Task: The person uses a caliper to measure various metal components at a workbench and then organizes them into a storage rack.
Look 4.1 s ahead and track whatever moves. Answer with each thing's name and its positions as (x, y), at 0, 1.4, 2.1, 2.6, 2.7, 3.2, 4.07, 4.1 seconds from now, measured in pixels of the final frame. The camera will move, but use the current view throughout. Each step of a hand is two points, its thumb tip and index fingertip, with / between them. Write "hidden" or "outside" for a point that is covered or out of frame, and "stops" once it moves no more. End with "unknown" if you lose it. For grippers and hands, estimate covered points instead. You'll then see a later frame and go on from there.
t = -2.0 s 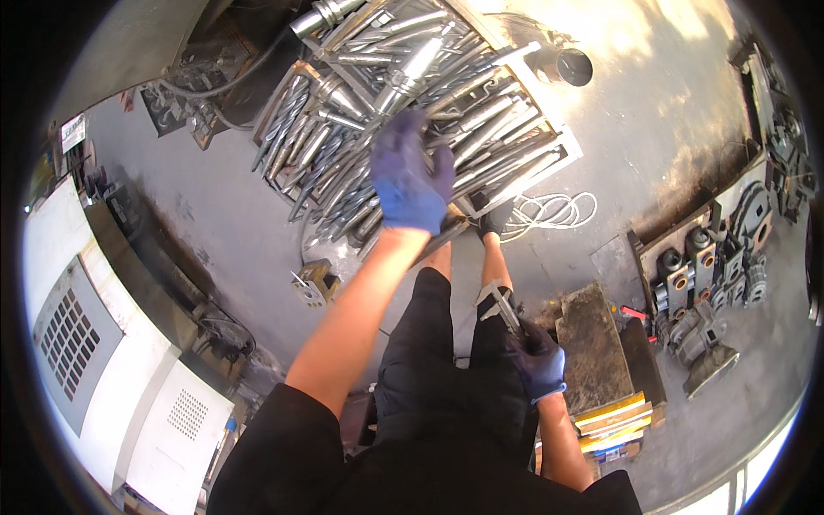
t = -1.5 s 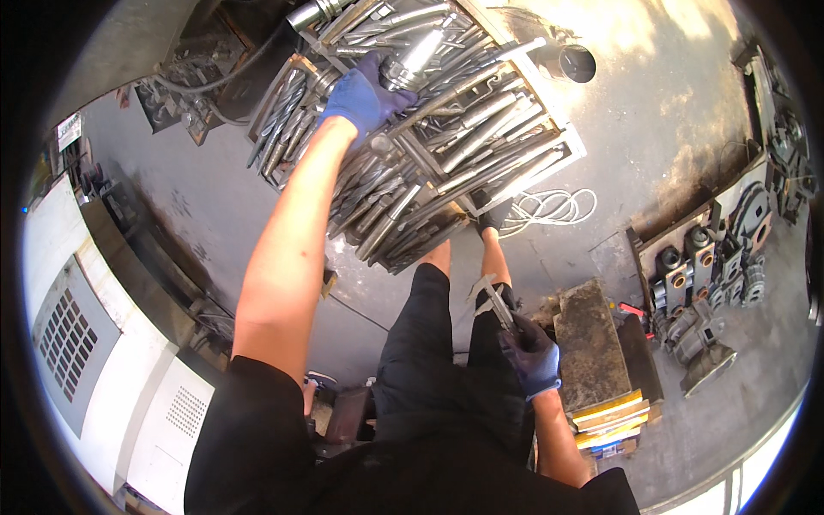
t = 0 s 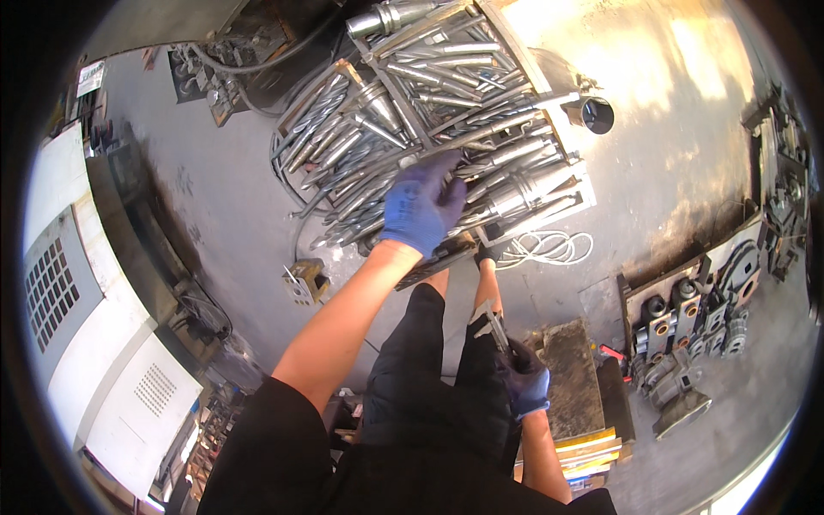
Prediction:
left hand: (457, 184)/(457, 157) (303, 144)/(289, 125) (314, 135)/(309, 125) (294, 133)/(292, 121) (296, 132)/(295, 119) (333, 175)/(326, 154) (295, 136)/(293, 125) (296, 137)/(294, 126)

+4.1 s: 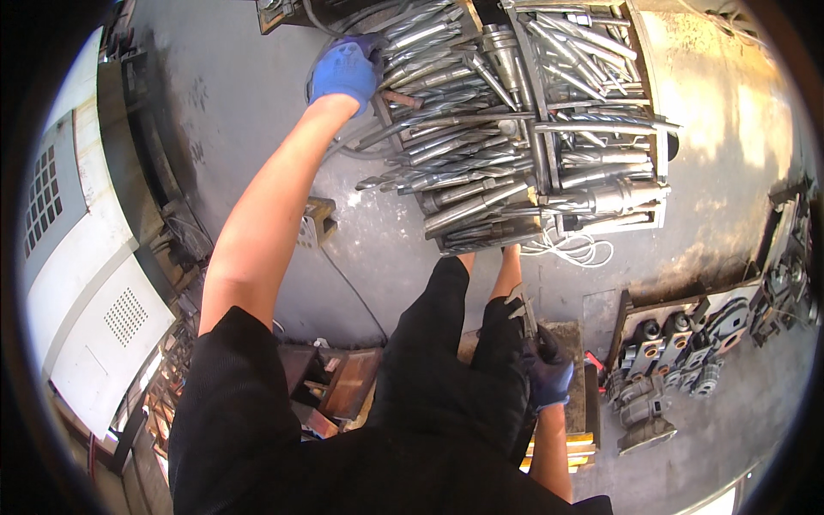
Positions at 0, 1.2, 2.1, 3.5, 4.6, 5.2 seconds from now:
left hand: (379, 57)/(378, 45) (430, 128)/(421, 95) (442, 153)/(442, 139) (432, 207)/(431, 167) (427, 173)/(439, 146) (416, 135)/(419, 115)

